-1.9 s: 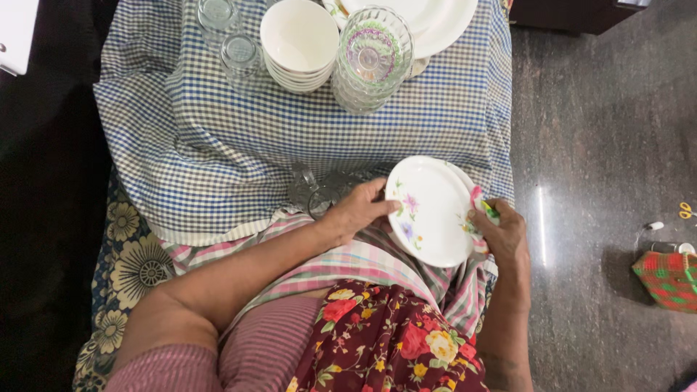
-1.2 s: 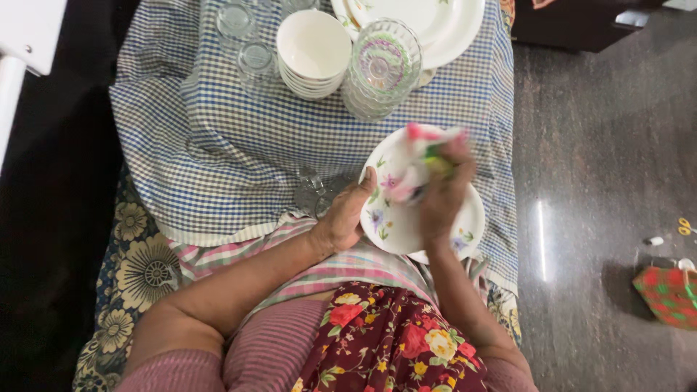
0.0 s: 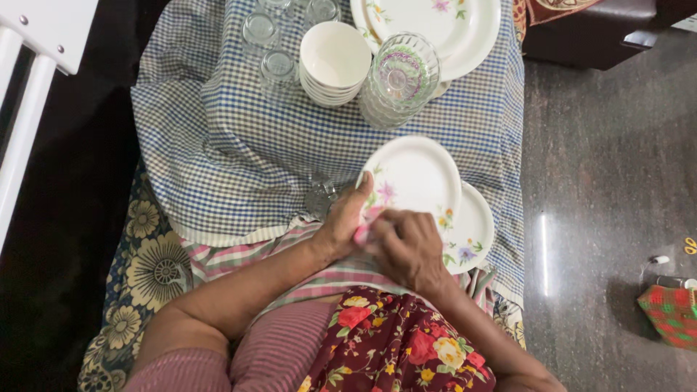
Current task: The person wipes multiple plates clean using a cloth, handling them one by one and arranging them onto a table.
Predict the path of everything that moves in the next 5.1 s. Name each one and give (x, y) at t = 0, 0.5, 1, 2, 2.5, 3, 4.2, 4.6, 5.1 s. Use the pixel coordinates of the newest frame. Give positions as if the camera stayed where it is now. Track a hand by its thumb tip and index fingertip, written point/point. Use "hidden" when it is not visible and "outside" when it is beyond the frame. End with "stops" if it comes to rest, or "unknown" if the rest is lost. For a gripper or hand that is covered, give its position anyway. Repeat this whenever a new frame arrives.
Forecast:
pink, green and white cloth: (371, 228) (414, 166) (460, 152) (395, 234) (512, 164) (395, 191) (447, 179) (496, 180) (550, 182)
small white floral plate: (409, 196) (417, 207) (410, 203) (408, 204) (433, 206) (417, 199) (427, 200) (445, 223) (505, 106)
left hand: (364, 174)/(392, 178) (371, 183)/(399, 181) (362, 183)/(393, 179) (357, 169)/(389, 172) (380, 206)/(402, 208) (365, 192)/(409, 194) (388, 213)/(416, 211) (424, 270)/(462, 257) (403, 242)/(438, 225)
right hand: (377, 238)/(379, 224) (411, 187)/(409, 166) (450, 180)/(448, 157) (393, 279)/(386, 248) (493, 189)/(500, 163) (399, 217)/(388, 195) (441, 205)/(443, 187) (517, 211)/(500, 201) (562, 142)/(553, 141)

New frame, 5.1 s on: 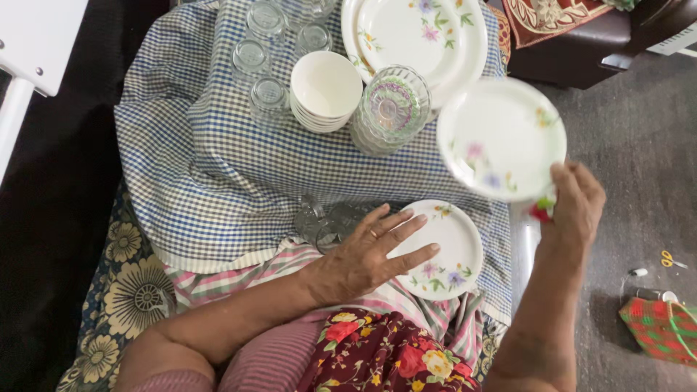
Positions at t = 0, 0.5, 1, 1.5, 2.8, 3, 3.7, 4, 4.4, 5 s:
pink, green and white cloth: (541, 207) (458, 91) (468, 88) (478, 256) (456, 258) (450, 231) (384, 181) (421, 209) (369, 222) (374, 210)
small white floral plate: (501, 139) (416, 14) (415, 64) stops
small white floral plate: (436, 249) (436, 249) (436, 249) (430, 241) (425, 249) (430, 244) (415, 246) (391, 236) (396, 229) (401, 239)
left hand: (401, 266)/(436, 251) (388, 262)/(407, 235) (386, 253)/(392, 224) (396, 247)/(390, 223) (409, 235)/(416, 226) (403, 221)/(415, 208) (374, 198)/(394, 196) (363, 189)/(379, 181) (352, 182)/(370, 200) (358, 186)/(378, 201)
right hand: (552, 169)/(544, 168) (470, 52)/(465, 55) (489, 55)/(506, 56) (482, 239)/(483, 232) (468, 241)/(472, 238) (451, 238)/(468, 214) (388, 222)/(389, 200) (396, 252)/(399, 223) (372, 263)/(362, 240) (361, 262)/(360, 233)

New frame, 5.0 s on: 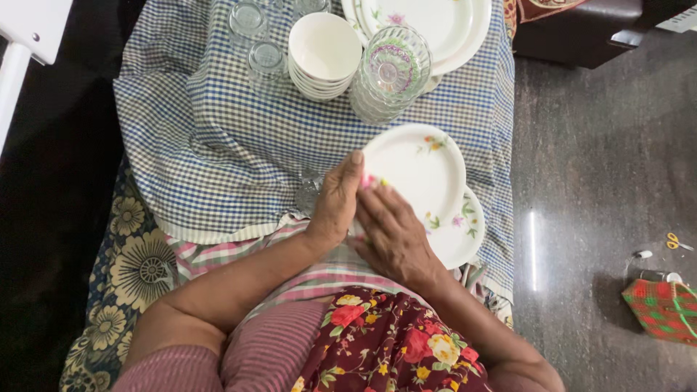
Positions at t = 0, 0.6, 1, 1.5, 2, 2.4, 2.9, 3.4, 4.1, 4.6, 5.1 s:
pink, green and white cloth: (374, 182) (515, 198) (449, 142) (413, 209) (473, 132) (470, 133) (407, 161) (512, 195) (511, 48) (475, 37) (492, 179)
small white floral plate: (407, 185) (440, 216) (428, 199) (429, 181) (426, 193) (422, 179) (432, 175) (449, 200) (453, 13) outside (409, 12)
left hand: (358, 157)/(378, 174) (391, 198)/(415, 194) (383, 188)/(413, 186) (371, 171)/(403, 164) (387, 196)/(410, 180) (374, 181)/(400, 166) (382, 185)/(407, 167) (422, 242)/(455, 242) (400, 233)/(421, 211) (396, 228)/(412, 205) (401, 219)/(395, 191)
right hand: (360, 235)/(360, 205) (490, 207)/(496, 189) (425, 184)/(432, 158) (401, 235)/(398, 234) (458, 180)/(468, 151) (434, 187)/(444, 163) (419, 190)/(441, 168) (514, 191)/(497, 181) (497, 40)/(501, 35) (467, 24)/(484, 33) (494, 181)/(501, 182)

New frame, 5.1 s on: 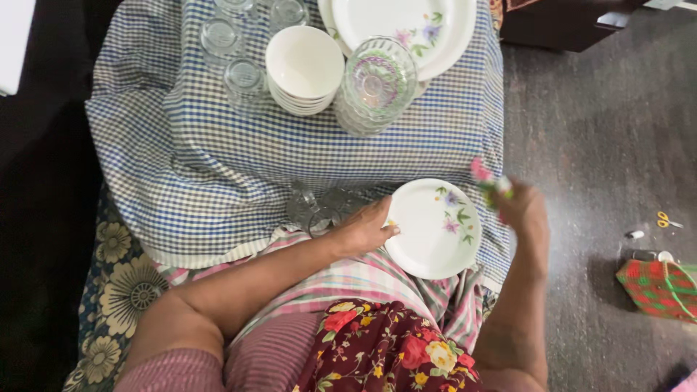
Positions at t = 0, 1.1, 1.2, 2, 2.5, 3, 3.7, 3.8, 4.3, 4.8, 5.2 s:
pink, green and white cloth: (490, 183) (480, 211) (479, 187) (452, 166) (384, 207) (399, 168) (523, 205) (496, 171) (362, 193) (475, 159) (380, 187)
small white floral plate: (431, 228) (441, 240) (441, 233) (408, 213) (404, 212) (406, 218) (425, 224) (414, 217) (396, 190) (404, 188) (404, 179)
left hand: (399, 229)/(392, 200) (417, 216)/(428, 212) (417, 205)/(430, 199) (370, 169)/(388, 161) (367, 170)/(382, 166) (371, 175)/(386, 171) (373, 199)/(396, 205) (371, 195)/(397, 204) (340, 184)/(383, 177) (343, 180)/(381, 173) (347, 186)/(381, 177)
right hand: (492, 186)/(499, 185) (463, 220)/(484, 203) (452, 211)/(482, 188) (436, 210)/(447, 176) (367, 249)/(361, 215) (392, 214)/(394, 177) (490, 209)/(502, 187) (475, 182)/(494, 159) (357, 232)/(348, 213) (456, 201)/(465, 171) (374, 222)/(374, 197)

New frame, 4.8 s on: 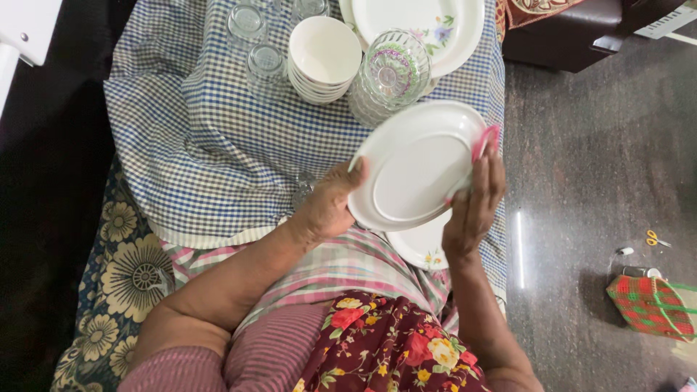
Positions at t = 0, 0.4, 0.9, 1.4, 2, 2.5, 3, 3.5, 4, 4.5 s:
pink, green and white cloth: (482, 147) (390, 171) (505, 138) (545, 157) (477, 49) (509, 80) (472, 210) (475, 211) (488, 216) (485, 218)
small white floral plate: (418, 167) (416, 160) (449, 189) (492, 111) (416, 17) (409, 14) stops
small white floral plate: (424, 240) (424, 240) (424, 240) (424, 240) (424, 240) (424, 240) (430, 217) (439, 218) (448, 220) (448, 223)
left hand: (357, 161)/(392, 158) (360, 168)/(391, 162) (421, 241)/(450, 208) (405, 223)/(437, 209) (395, 221)/(410, 197) (394, 222)/(399, 198) (399, 237)/(393, 207) (406, 232)/(400, 206) (403, 234)/(393, 203) (399, 230)/(386, 201)
right hand: (463, 188)/(472, 159) (383, 206)/(385, 180) (523, 171)/(518, 137) (538, 137)/(543, 126) (468, 39)/(480, 44) (511, 73)/(512, 77) (458, 215)/(468, 204) (463, 217)/(476, 204) (475, 217)/(479, 211) (473, 220)/(476, 209)

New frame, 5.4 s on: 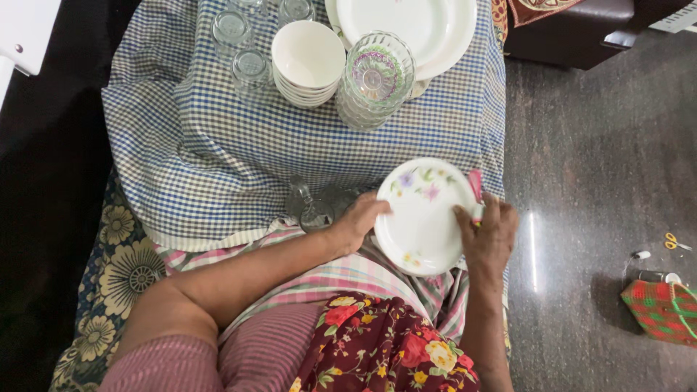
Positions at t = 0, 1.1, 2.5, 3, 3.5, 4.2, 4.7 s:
pink, green and white cloth: (477, 198) (368, 183) (483, 234) (380, 159) (482, 113) (507, 202) (521, 81)
small white floral plate: (426, 216) (409, 198) (427, 224) (420, 173) (418, 192) (436, 216) (471, 18)
left hand: (394, 208)/(405, 201) (359, 160)/(378, 164) (372, 178)/(396, 172) (367, 173)/(401, 174) (378, 193)/(404, 190) (412, 256)/(448, 253) (393, 235)/(412, 211)
right hand: (456, 211)/(486, 194) (372, 237)/(358, 209) (463, 235)/(464, 220) (382, 205)/(385, 186) (435, 176)/(448, 150) (494, 191)/(481, 184) (522, 47)/(525, 37)

